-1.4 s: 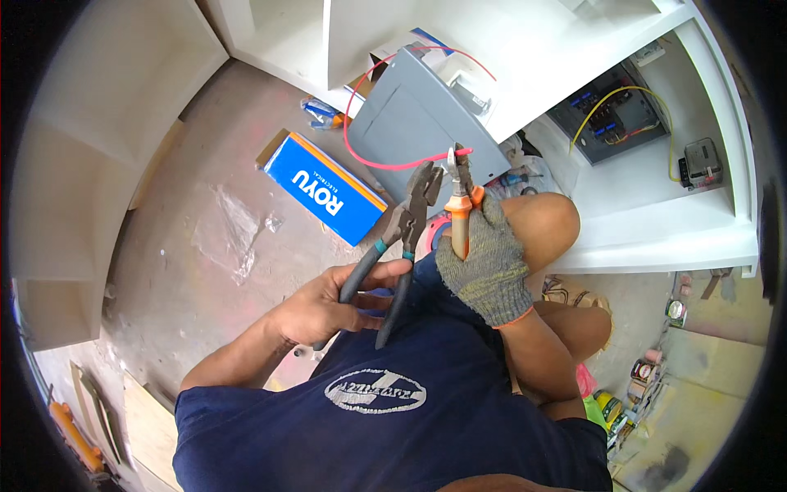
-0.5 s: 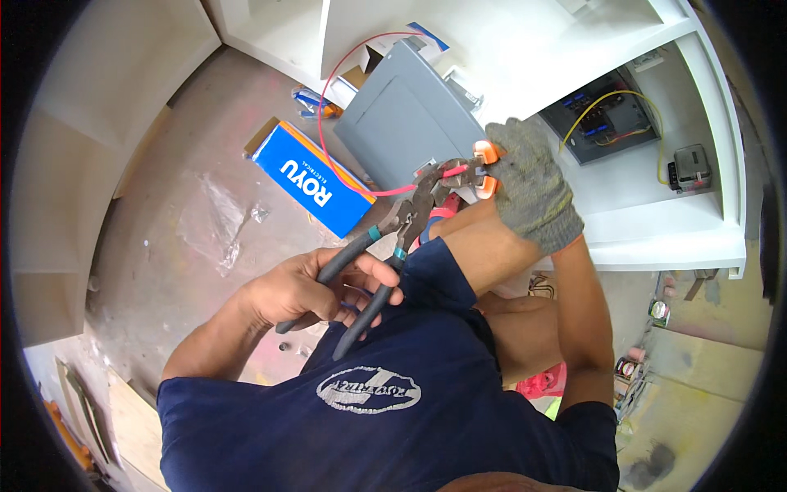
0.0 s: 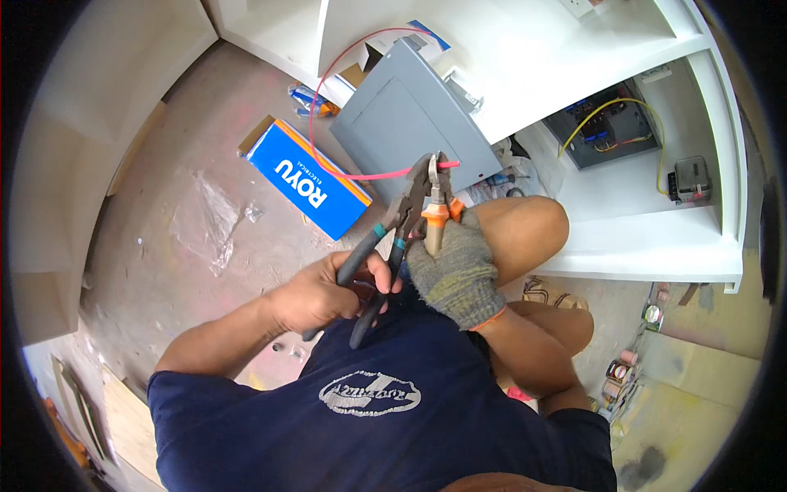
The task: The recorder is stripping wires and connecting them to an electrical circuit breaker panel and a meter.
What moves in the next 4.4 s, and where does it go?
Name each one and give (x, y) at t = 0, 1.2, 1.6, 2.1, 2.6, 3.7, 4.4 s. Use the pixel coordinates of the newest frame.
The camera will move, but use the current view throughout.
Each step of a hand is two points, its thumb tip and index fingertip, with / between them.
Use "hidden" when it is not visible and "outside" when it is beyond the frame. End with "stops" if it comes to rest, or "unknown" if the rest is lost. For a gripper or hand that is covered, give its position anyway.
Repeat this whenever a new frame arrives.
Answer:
large pliers with dark gray and teal handles: (403, 215) (413, 211) (411, 208) (421, 215) (323, 170) (399, 178) (399, 178)
orange-handled wire cutters: (439, 209) (512, 161) (519, 132) (462, 200) (504, 181) (521, 293) (532, 274)
red wire: (311, 129) (342, 127) (348, 135) (334, 136) (354, 151) (508, 125) (515, 140)
left hand: (358, 320)/(383, 289) (317, 314)/(344, 289) (296, 303)/(329, 282) (373, 309)/(420, 261) (332, 206)/(319, 195) (567, 208)/(571, 202) (566, 230)/(570, 226)
right hand: (427, 244)/(432, 225) (499, 164)/(500, 127) (517, 137)/(504, 98) (445, 224)/(460, 203) (473, 217)/(491, 198) (488, 337)/(497, 299) (509, 307)/(534, 274)

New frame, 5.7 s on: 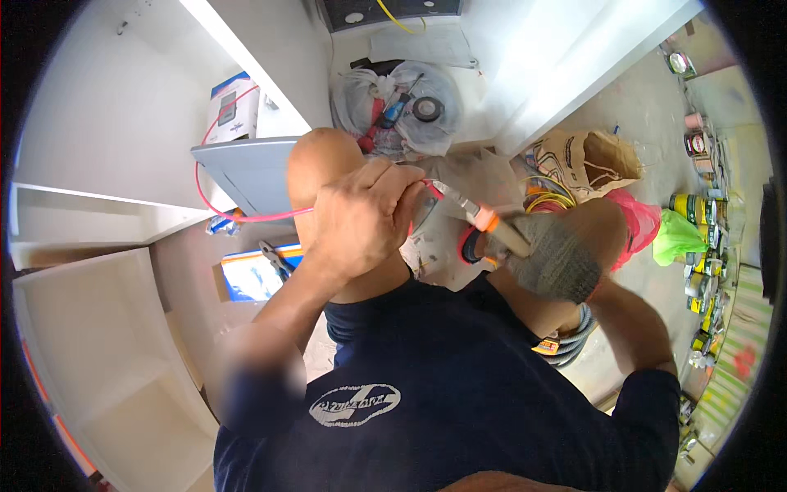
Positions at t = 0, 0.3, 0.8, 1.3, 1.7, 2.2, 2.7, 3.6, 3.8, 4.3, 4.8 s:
orange-handled wire cutters: (486, 220) (462, 238) (516, 179) (435, 206) (466, 179) (483, 152) (486, 145) (487, 139) (486, 141) (487, 151) (432, 189)
red wire: (221, 214) (221, 216) (229, 224) (227, 227) (221, 223) (205, 244) (215, 233) (216, 229) (217, 226) (220, 226) (228, 232)
left hand: (419, 186)/(417, 176) (421, 205)/(403, 183) (390, 166)/(373, 156) (386, 159)/(382, 135) (381, 170)/(382, 150) (368, 157)/(369, 142) (386, 183)/(388, 164) (390, 180)/(393, 162) (392, 180)/(394, 161) (379, 152)/(382, 141) (371, 137)/(375, 126)
right hand: (503, 262)/(497, 247) (471, 279)/(476, 270) (488, 226)/(487, 203) (434, 265)/(408, 231) (478, 219)/(472, 170) (507, 173)/(489, 142) (535, 164)/(519, 126) (540, 155)/(525, 113) (539, 158)/(525, 115) (514, 177)/(494, 154) (433, 257)/(422, 212)

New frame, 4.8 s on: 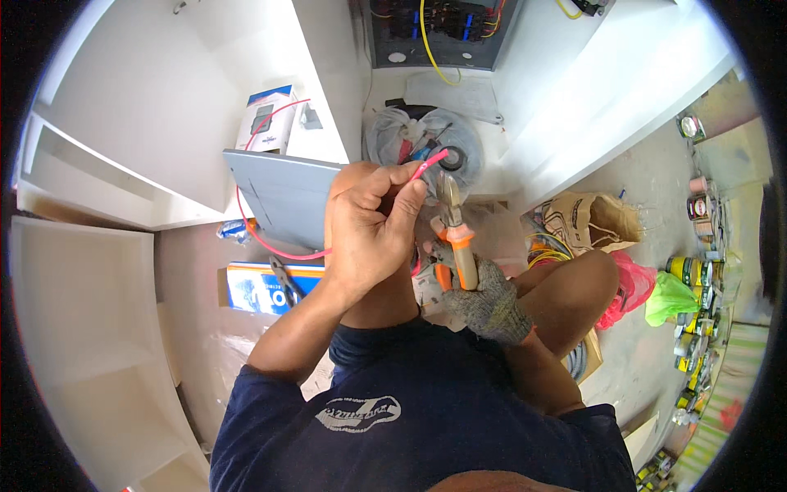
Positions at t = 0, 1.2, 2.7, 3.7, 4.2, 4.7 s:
large pliers with dark gray and teal handles: (283, 278) (283, 278) (279, 307) (539, 268) (474, 265) (477, 274)
orange-handled wire cutters: (456, 235) (488, 211) (481, 169) (485, 177) stops
red wire: (257, 239) (298, 257) (290, 260) (232, 237) (240, 278) (256, 276)
left hand: (419, 181)/(422, 171) (370, 240)/(345, 219) (276, 290)/(274, 292) (306, 231)/(317, 223) (402, 230)/(412, 213) (417, 228)/(424, 209)
right hand: (448, 296)/(443, 254) (473, 277)/(462, 228) (469, 184)/(474, 170) (459, 316)/(464, 294) (473, 324)/(463, 287) (478, 338)/(466, 289)

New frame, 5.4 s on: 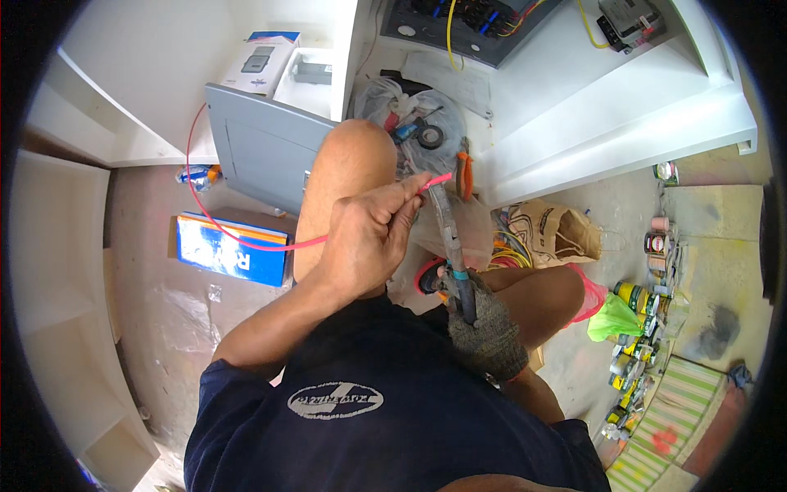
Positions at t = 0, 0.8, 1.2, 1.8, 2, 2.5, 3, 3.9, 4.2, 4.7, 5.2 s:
large pliers with dark gray and teal handles: (455, 258) (461, 213) (475, 246) (481, 285) (480, 286) (475, 305) (474, 313) (459, 307) (493, 256) (481, 251) (485, 255)
red wire: (218, 226) (225, 231) (222, 233) (224, 195) (222, 195) (231, 202) (229, 191) (235, 176) (247, 166) stops
left hand: (414, 203)/(423, 182) (442, 194)/(387, 201) (438, 243)/(387, 224) (409, 298)/(390, 272) (409, 300)/(388, 273) (396, 272)/(391, 266) (392, 281)/(382, 276) (407, 240)/(375, 249) (409, 218)/(373, 224) (410, 227)/(373, 234) (409, 230)/(372, 236)
right hand: (454, 316)/(448, 272) (477, 252)/(480, 236) (500, 279)/(504, 254) (525, 309)/(510, 283) (528, 310)/(509, 285) (503, 336)/(494, 334) (506, 348)/(485, 325) (467, 340)/(453, 331) (513, 273)/(520, 245) (530, 265)/(529, 244) (537, 263)/(532, 241)

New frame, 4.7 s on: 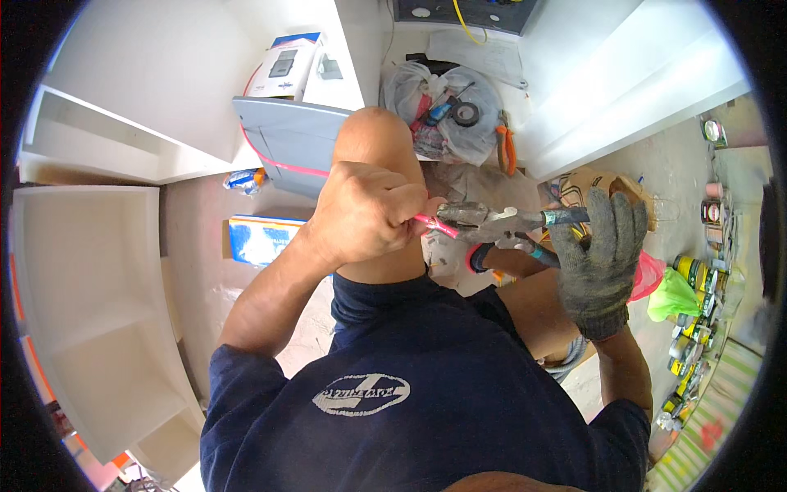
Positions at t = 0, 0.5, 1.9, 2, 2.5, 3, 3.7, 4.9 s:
large pliers with dark gray and teal handles: (516, 226) (519, 230) (530, 196) (533, 194) (496, 246) (501, 236) stops
red wire: (269, 162) (270, 163) (272, 176) (274, 181) (290, 191) (295, 190) (283, 185) (268, 192)
left hand: (435, 206)/(396, 216) (434, 209)/(396, 218) (493, 178)/(450, 174) (496, 183)/(453, 180) (470, 173)/(461, 182) (475, 172)/(471, 176) (474, 177)/(466, 181) (497, 203)/(443, 196)
right hand: (569, 239)/(565, 215) (576, 236)/(566, 212) (530, 248)/(544, 204) (548, 235)/(559, 200) (495, 307)/(491, 269) (500, 292)/(497, 254) (509, 282)/(500, 255) (514, 288)/(502, 254)

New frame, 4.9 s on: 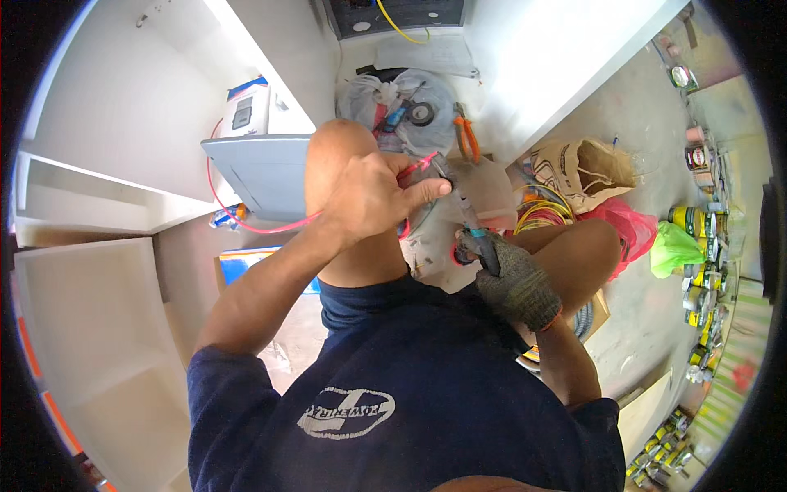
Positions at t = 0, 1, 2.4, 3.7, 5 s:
large pliers with dark gray and teal handles: (471, 219) (474, 218) (483, 200) (503, 253) (492, 251)
red wire: (235, 220) (239, 220) (240, 224) (253, 158) (248, 158)
left hand: (445, 189)/(395, 194) (446, 190)/(400, 193) (435, 185)/(397, 189) (423, 258)/(402, 238) (399, 252)/(408, 240)
right hand: (490, 271)/(471, 240) (489, 260)/(472, 237) (487, 229)/(487, 220) (548, 275)/(532, 250) (538, 254)/(530, 235)

